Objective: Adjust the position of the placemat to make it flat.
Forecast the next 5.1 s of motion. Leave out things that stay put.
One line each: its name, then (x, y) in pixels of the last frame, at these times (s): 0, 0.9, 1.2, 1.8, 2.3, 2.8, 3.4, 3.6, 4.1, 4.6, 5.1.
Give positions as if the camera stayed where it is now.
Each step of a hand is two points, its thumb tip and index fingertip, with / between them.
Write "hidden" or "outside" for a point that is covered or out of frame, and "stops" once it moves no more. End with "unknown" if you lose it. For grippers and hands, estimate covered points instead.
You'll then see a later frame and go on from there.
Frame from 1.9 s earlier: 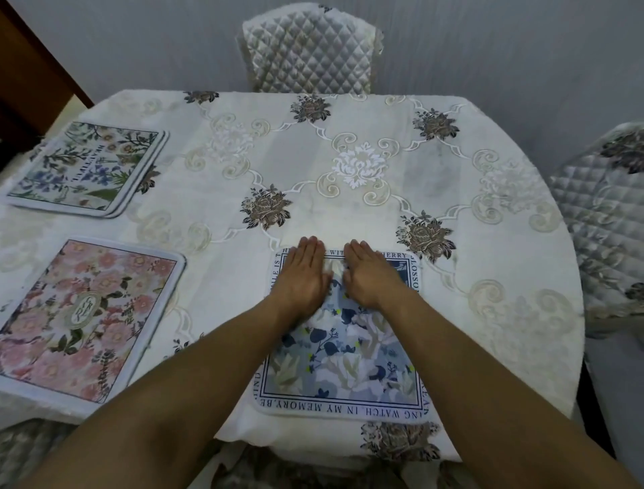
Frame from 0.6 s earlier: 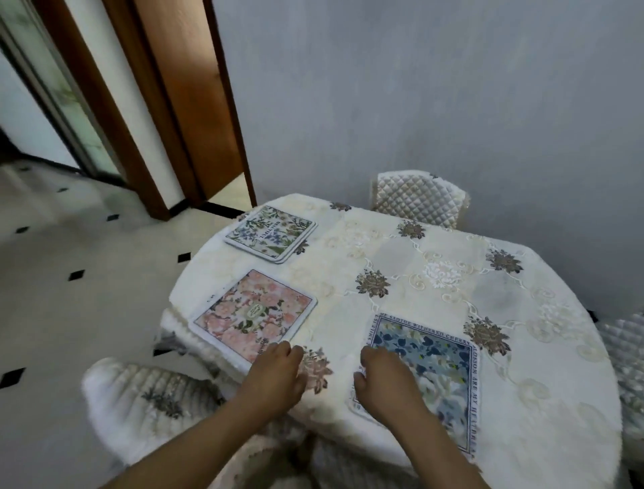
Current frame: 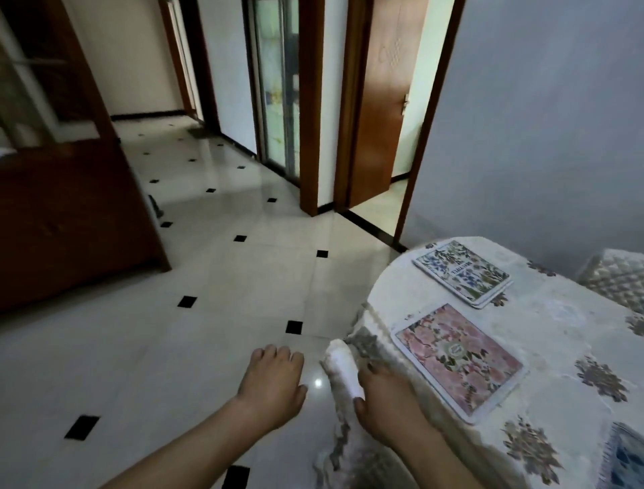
wildflower placemat with BEAUTIFUL lettering: (461, 270) (461, 270) (461, 270) (461, 270) (461, 270) (461, 270) (457, 265) (461, 260) (490, 245) (547, 237) (587, 248)
left hand: (306, 381)/(296, 362) (254, 252)/(250, 247) (274, 222)/(274, 218) (339, 195)/(340, 193) (398, 192)/(402, 193) (448, 220)/(457, 223) (467, 244)/(472, 244) (472, 241)/(478, 242) (503, 228)/(505, 225) (558, 218)/(560, 216) (623, 231)/(626, 229)
right hand: (356, 391)/(361, 381) (276, 254)/(284, 249) (289, 227)/(299, 224) (354, 204)/(362, 204) (405, 205)/(413, 209) (440, 239)/(445, 248) (440, 256)/(437, 262) (444, 251)/(442, 252) (470, 239)/(467, 233) (528, 233)/(523, 229) (553, 238)/(550, 234)

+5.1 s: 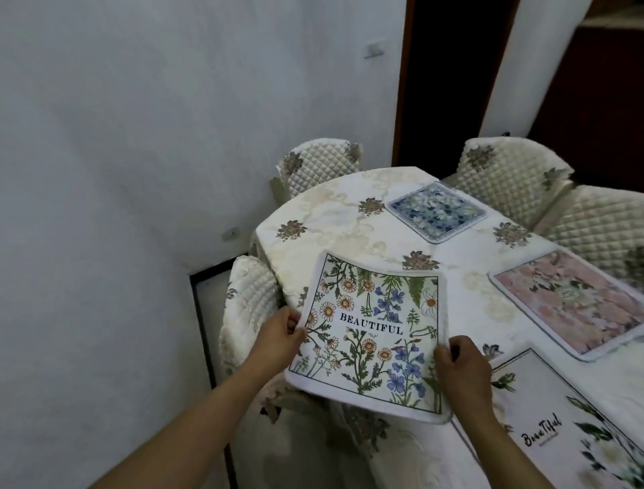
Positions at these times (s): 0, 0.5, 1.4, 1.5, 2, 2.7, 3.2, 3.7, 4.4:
wildflower placemat with BEAUTIFUL lettering: (371, 333) (347, 275) (353, 279) stops
left hand: (304, 327)/(302, 324) (296, 258)/(294, 255) (320, 253)/(321, 250) (321, 255)/(324, 249) (325, 281)/(337, 271) (378, 268)/(391, 252) (355, 258)/(359, 243) (313, 280)/(322, 270) (345, 321)/(354, 310)
right hand: (441, 347)/(444, 355) (395, 291)/(394, 298) (371, 306)/(368, 310) (367, 311)/(373, 317) (335, 289)/(355, 287) (382, 260)/(397, 256) (382, 289)/(406, 289) (333, 309)/(346, 321) (386, 381)/(397, 392)

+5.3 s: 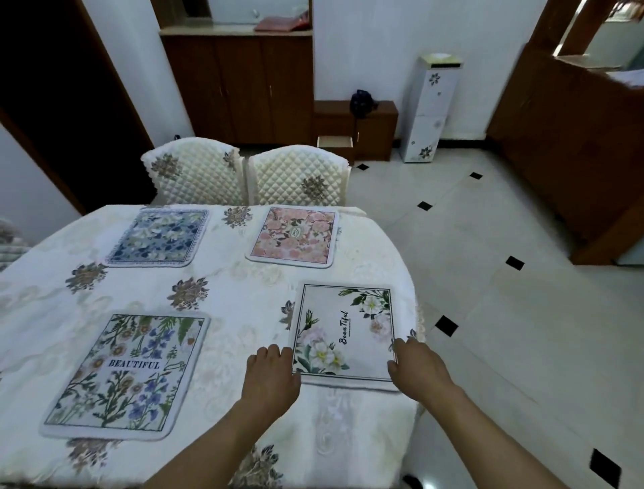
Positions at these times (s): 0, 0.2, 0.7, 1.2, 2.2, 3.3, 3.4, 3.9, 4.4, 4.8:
white placemat with corner flowers and script lettering: (345, 331) (345, 331) (345, 331) (345, 331) (350, 312) (409, 162) (408, 153) (369, 117) (325, 104) (274, 102)
left hand: (296, 370)/(285, 360) (309, 359)/(298, 353) (343, 381)/(323, 380) (353, 378)/(340, 384) (374, 355)/(381, 357) (401, 174)/(408, 178) (400, 161)/(407, 164) (356, 122)/(358, 125) (317, 106)/(320, 105) (274, 105)/(278, 107)
right hand: (391, 359)/(397, 351) (392, 330)/(393, 324) (381, 317)/(377, 310) (365, 293)/(360, 289) (360, 257)/(369, 259) (443, 134)/(447, 138) (440, 127)/(444, 130) (399, 96)/(401, 100) (346, 84)/(348, 87) (288, 77)/(292, 80)

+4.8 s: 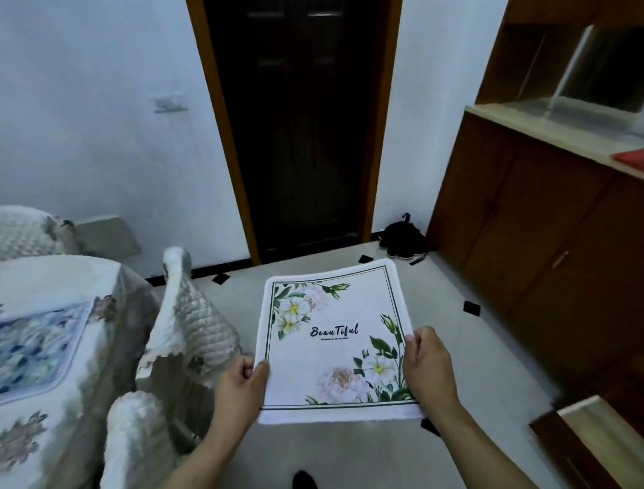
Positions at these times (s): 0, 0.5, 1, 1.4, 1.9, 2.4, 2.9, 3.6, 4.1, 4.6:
white placemat with corner flowers and script lettering: (335, 341) (343, 227) (267, 183) (221, 164) (148, 157) (48, 182) outside outside outside outside
left hand: (261, 365)/(256, 380) (294, 237)/(291, 240) (238, 205)/(239, 209) (193, 183)/(195, 183) (128, 174)/(133, 175) (44, 202)/(53, 199) outside outside outside outside
right hand: (411, 336)/(413, 348) (394, 228)/(394, 235) (299, 171)/(302, 174) (247, 152)/(250, 155) (171, 147)/(175, 147) (57, 164)/(63, 166) outside outside outside outside

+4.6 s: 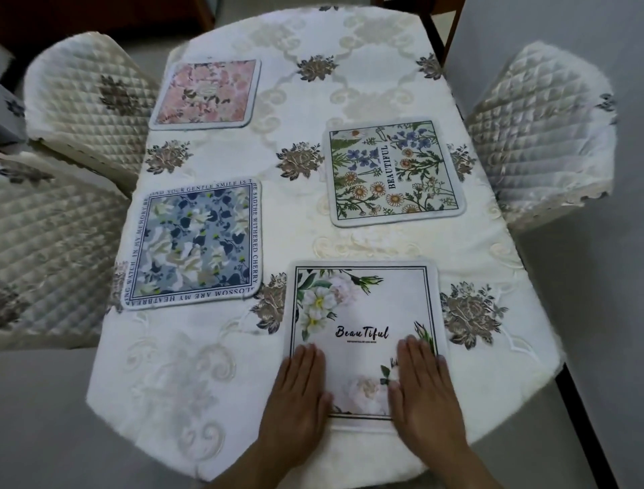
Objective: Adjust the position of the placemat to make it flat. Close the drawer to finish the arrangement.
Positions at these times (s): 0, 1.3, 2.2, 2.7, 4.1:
left hand: (326, 393)/(317, 355) (310, 434)/(283, 403) outside outside outside
right hand: (394, 382)/(403, 346) (418, 432)/(428, 388) outside outside outside

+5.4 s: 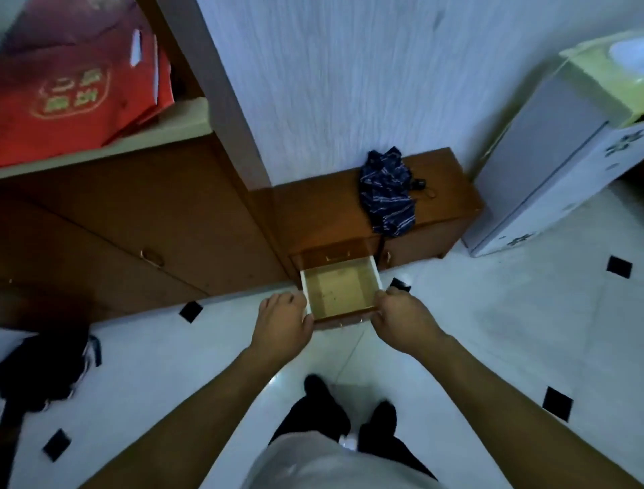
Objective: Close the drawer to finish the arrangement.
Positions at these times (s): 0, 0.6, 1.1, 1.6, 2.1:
small wooden drawer: (342, 291) (342, 291) (342, 291) (339, 284) (335, 271)
left hand: (309, 312)/(303, 305) (335, 311)/(331, 311) (344, 323)/(342, 325) (338, 297)/(336, 300) (328, 276)/(324, 275)
right hand: (376, 311)/(380, 306) (374, 298)/(375, 304) (369, 315)/(371, 319) (359, 296)/(357, 291) (353, 271)/(350, 267)

